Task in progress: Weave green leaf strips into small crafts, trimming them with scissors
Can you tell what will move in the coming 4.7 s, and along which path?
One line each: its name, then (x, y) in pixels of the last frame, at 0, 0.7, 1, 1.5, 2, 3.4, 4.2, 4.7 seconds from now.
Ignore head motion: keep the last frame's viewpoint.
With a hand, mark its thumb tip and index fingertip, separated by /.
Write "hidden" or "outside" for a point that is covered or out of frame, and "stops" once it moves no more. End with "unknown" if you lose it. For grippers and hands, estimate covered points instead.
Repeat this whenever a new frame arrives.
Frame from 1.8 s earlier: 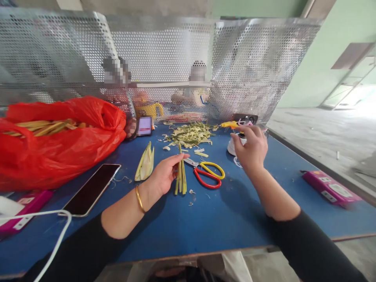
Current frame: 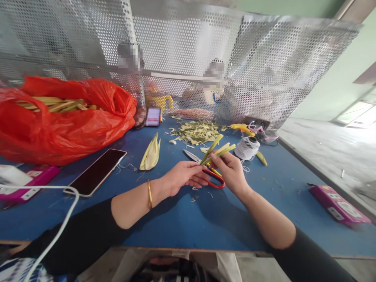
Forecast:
bunch of green leaf strips: (213, 153) (200, 155) (200, 152) (193, 160) (204, 162) (204, 170) (197, 165) (205, 173)
left hand: (206, 167)/(208, 171) (198, 157)/(202, 161) (197, 156)/(201, 161) (196, 158)/(200, 159) (209, 165)/(210, 167) (211, 170)/(210, 176) (202, 160)/(206, 161) (212, 177)/(210, 182)
right hand: (211, 154)/(212, 161) (211, 160)/(212, 163) (214, 157)/(216, 161) (205, 169)/(199, 168) (212, 148)/(213, 152) (208, 159)/(211, 163) (204, 160)/(207, 168) (209, 157)/(212, 164)

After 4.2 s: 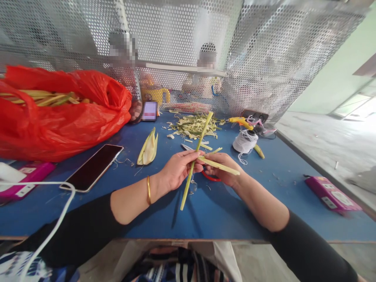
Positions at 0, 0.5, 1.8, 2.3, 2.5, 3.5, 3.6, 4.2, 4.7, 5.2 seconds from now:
bunch of green leaf strips: (195, 158) (203, 167) (188, 155) (191, 156) (189, 155) (193, 158) (193, 158) (189, 156) (200, 160) (200, 153)
left hand: (200, 154)/(203, 154) (210, 170)/(208, 175) (189, 151)/(193, 151) (195, 148)/(196, 153) (194, 145)/(195, 152) (197, 145)/(197, 151) (196, 144)/(196, 150) (192, 143)/(193, 150) (207, 157)/(206, 163) (207, 158)/(206, 155)
right hand: (202, 154)/(205, 161) (207, 150)/(210, 157) (190, 170)/(196, 174) (194, 173)/(189, 170) (191, 172)/(188, 170) (200, 154)/(203, 162) (200, 155)/(204, 164) (196, 163)/(192, 160) (204, 156)/(207, 160) (203, 152)/(205, 158)

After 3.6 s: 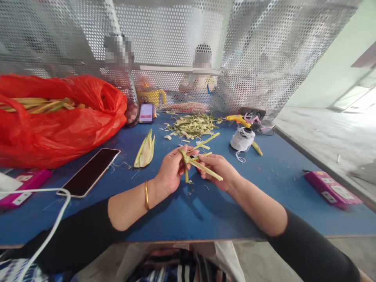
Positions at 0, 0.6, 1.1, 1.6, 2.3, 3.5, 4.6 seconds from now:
bunch of green leaf strips: (189, 158) (185, 157) (196, 160) (196, 153) (198, 154) (196, 154) (211, 174)
left hand: (191, 144)/(192, 150) (188, 143)/(188, 150) (203, 157)/(202, 162) (202, 158)/(202, 155) (202, 157)/(194, 154) (200, 158)/(199, 156) (213, 182)/(214, 184)
right hand: (196, 155)/(200, 163) (192, 164)/(188, 160) (200, 155)/(203, 160) (199, 152)/(202, 157) (200, 156)/(198, 161) (199, 157)/(204, 169) (204, 156)/(209, 161)

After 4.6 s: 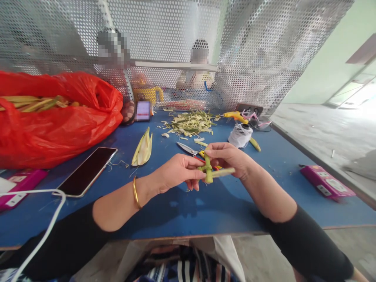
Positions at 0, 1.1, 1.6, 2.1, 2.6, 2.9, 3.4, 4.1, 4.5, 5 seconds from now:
bunch of green leaf strips: (209, 170) (198, 155) (191, 145) (187, 145) (188, 149) (183, 149) (194, 157) (196, 163) (198, 170) (201, 175)
left hand: (211, 178)/(212, 180) (199, 158)/(201, 158) (192, 151)/(196, 146) (192, 150)/(195, 147) (190, 149)/(194, 146) (194, 151)/(189, 150) (195, 148)/(198, 155) (202, 158)/(199, 167) (204, 166)/(200, 174) (208, 174)/(207, 184)
right hand: (202, 152)/(207, 158) (203, 143)/(204, 149) (190, 159)/(196, 169) (196, 167)/(200, 170) (190, 156)/(195, 162) (191, 165)/(196, 175) (197, 146)/(197, 155) (200, 147)/(204, 155) (202, 146)/(203, 147) (194, 156)/(199, 160)

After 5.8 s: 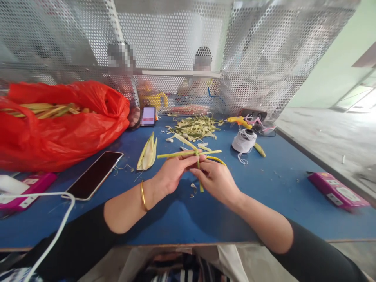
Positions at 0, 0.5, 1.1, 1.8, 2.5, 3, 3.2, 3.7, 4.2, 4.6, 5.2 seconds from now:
bunch of green leaf strips: (197, 154) (194, 156) (193, 156) (198, 164) (200, 177) (201, 171) (194, 156) (195, 159) (191, 153) (192, 155) (196, 163)
left hand: (202, 158)/(203, 155) (200, 158)/(199, 155) (204, 157)/(197, 161) (203, 164)/(202, 165) (208, 174)/(208, 181) (205, 169)/(205, 171) (199, 161)/(202, 156) (203, 164)/(201, 162) (195, 155)/(197, 152) (196, 157)/(195, 158) (203, 163)/(200, 169)
right hand: (193, 169)/(200, 180) (192, 172)/(197, 184) (196, 165)/(201, 177) (201, 154)/(206, 163) (199, 158)/(199, 160) (203, 156)/(202, 157) (197, 170)/(189, 169) (189, 180)/(192, 188) (192, 173)/(190, 170) (191, 173)/(197, 182) (199, 157)/(201, 163)

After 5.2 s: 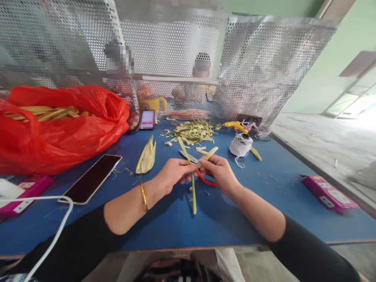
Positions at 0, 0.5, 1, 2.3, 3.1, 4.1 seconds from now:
bunch of green leaf strips: (194, 166) (195, 168) (199, 189) (194, 164) (201, 161) (192, 157)
left hand: (202, 166)/(198, 172) (198, 162)/(199, 168) (209, 184)/(204, 195) (199, 168)/(197, 168) (199, 164)/(200, 166) (195, 160)/(192, 159)
right hand: (197, 160)/(200, 166) (219, 145)/(218, 149) (197, 164)/(200, 169) (186, 180)/(186, 184) (195, 166)/(194, 168) (197, 167)/(191, 165)

